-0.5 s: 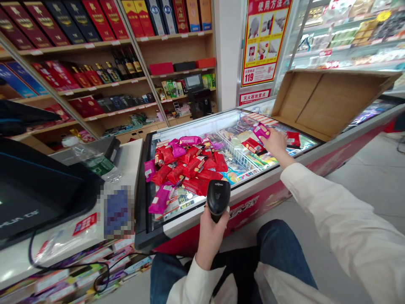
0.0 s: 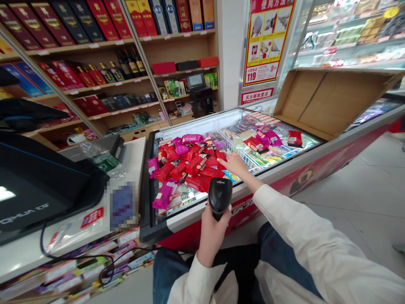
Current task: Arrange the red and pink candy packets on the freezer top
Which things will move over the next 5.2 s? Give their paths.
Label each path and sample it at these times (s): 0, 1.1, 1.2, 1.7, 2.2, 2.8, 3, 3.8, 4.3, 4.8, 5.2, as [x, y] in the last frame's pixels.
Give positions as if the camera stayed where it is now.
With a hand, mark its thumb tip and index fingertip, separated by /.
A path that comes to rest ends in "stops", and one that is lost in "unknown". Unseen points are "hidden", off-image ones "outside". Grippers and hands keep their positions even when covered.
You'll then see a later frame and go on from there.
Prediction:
black barcode scanner: [220, 196] [231, 188] [234, 186] [230, 189] [220, 198] [221, 199] [224, 196] [227, 190] [231, 190] stops
small red candy packet: [221, 156] [238, 157] [237, 158] [235, 156] [247, 141] [249, 146] stops
small red candy packet: [221, 162] [221, 162] [221, 162] [221, 162] [221, 162] [222, 162] [231, 158] [233, 161] [233, 160] stops
left hand: [228, 206]/[224, 204] [241, 199]/[236, 196] [243, 198]/[237, 195] [240, 200]/[234, 199] [231, 209]/[224, 207] [230, 211]/[225, 207] [233, 207]/[228, 205] [238, 202]/[232, 201] [241, 200]/[237, 202] [245, 196]/[239, 198] [246, 195]/[239, 198]
right hand: [217, 159]/[223, 161] [229, 165]/[234, 157] [229, 166]/[233, 158] [230, 164]/[235, 154] [245, 145]/[243, 140] [221, 163]/[226, 159] [228, 163]/[231, 154] [226, 167]/[231, 159] stops

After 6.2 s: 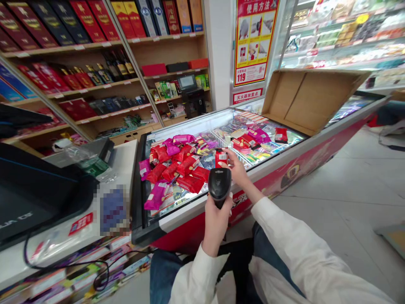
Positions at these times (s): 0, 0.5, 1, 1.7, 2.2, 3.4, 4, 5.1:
black barcode scanner: [219, 185] [220, 181] [211, 186] [197, 201] [203, 199] [215, 192] [210, 194] [211, 195]
small red candy packet: [221, 158] [221, 158] [239, 137] [230, 135] stops
long red candy packet: [201, 174] [201, 174] [201, 174] [200, 173] [213, 168] [223, 155] [239, 135] hidden
red candy packet: [186, 165] [186, 165] [186, 165] [186, 165] [186, 165] [186, 165] [186, 165] [216, 157]
left hand: [234, 193]/[227, 196] [232, 189]/[227, 190] [219, 194]/[216, 197] [206, 209]/[203, 212] [211, 208]/[208, 211] [223, 202]/[219, 204] [219, 203]/[215, 205] [220, 205]/[214, 205]
right hand: [219, 164]/[221, 150] [218, 164]/[220, 152] [234, 144]/[241, 129] [202, 174]/[206, 169] [217, 174]/[219, 164] [228, 153]/[228, 148] [241, 133]/[239, 126] [215, 156]/[216, 158]

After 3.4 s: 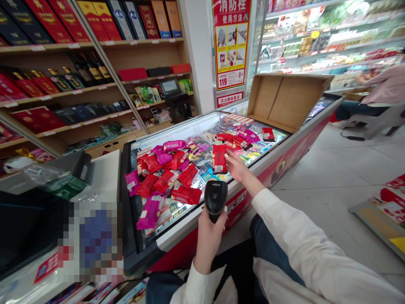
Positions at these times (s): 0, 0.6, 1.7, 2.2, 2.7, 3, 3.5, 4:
black barcode scanner: [215, 198] [211, 202] [211, 202] [212, 200] [210, 203] [210, 204] [205, 208] [205, 208]
long red candy packet: [220, 159] [232, 137] hidden hidden hidden hidden hidden hidden
red candy packet: [187, 175] [187, 175] [215, 161] [216, 162] [220, 146] [232, 139] hidden hidden
long red candy packet: [186, 195] [186, 195] [186, 195] [186, 195] [186, 195] [186, 195] [186, 195] [203, 173]
left hand: [226, 208]/[221, 211] [222, 210]/[217, 212] [223, 212]/[216, 213] [223, 208]/[218, 210] [223, 211]/[217, 214] [222, 212]/[216, 214] [217, 218]/[213, 220] [216, 216]/[213, 219]
right hand: [223, 156]/[222, 151] [232, 135]/[230, 129] [210, 160]/[211, 162] [214, 158]/[211, 159] [216, 150]/[221, 145] [231, 139]/[236, 141] [196, 191]/[193, 187] [207, 177]/[206, 166]

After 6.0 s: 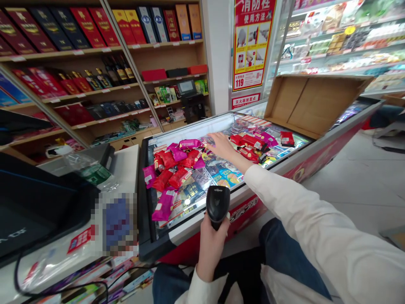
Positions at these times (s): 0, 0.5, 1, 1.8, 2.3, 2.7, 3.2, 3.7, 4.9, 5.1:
long pink candy packet: [190, 144] [196, 142] [217, 166] [220, 166] [224, 169] [224, 169] [236, 139] hidden [215, 162] [217, 162]
right hand: [207, 145]/[206, 137] [198, 148]/[199, 139] [218, 166]/[219, 163] [222, 165]/[222, 159] [225, 160]/[224, 157] [224, 160]/[225, 158] [236, 135]/[233, 133] [213, 149]/[215, 142] [217, 172]/[217, 163] [217, 171]/[217, 163]

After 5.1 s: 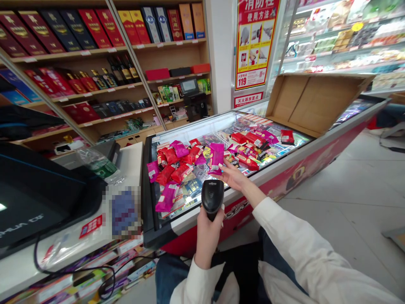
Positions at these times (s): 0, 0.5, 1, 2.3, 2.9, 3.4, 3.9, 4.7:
right hand: [216, 166]/[217, 159] [216, 168]/[216, 161] [216, 164]/[216, 159] [216, 170]/[219, 161] [216, 166]/[218, 160] [217, 162]/[219, 159] [218, 162]/[220, 158] [224, 158]/[226, 147]

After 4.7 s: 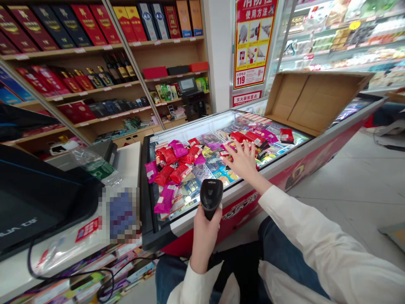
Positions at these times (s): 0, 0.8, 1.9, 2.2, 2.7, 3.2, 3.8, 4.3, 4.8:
small red candy packet: [194, 153] [194, 153] [214, 158] [214, 158] [215, 158] [245, 136] hidden hidden hidden
small pink candy packet: [199, 160] [199, 160] [199, 160] [199, 160] [199, 160] [199, 160] [199, 158] [215, 156] [218, 159]
right hand: [224, 157]/[226, 146] [206, 148]/[208, 143] [214, 166]/[217, 158] [214, 167]/[218, 158] [217, 162]/[220, 154] [244, 132]/[242, 129] [196, 159]/[202, 161] [211, 164]/[214, 154] [212, 169]/[219, 157]

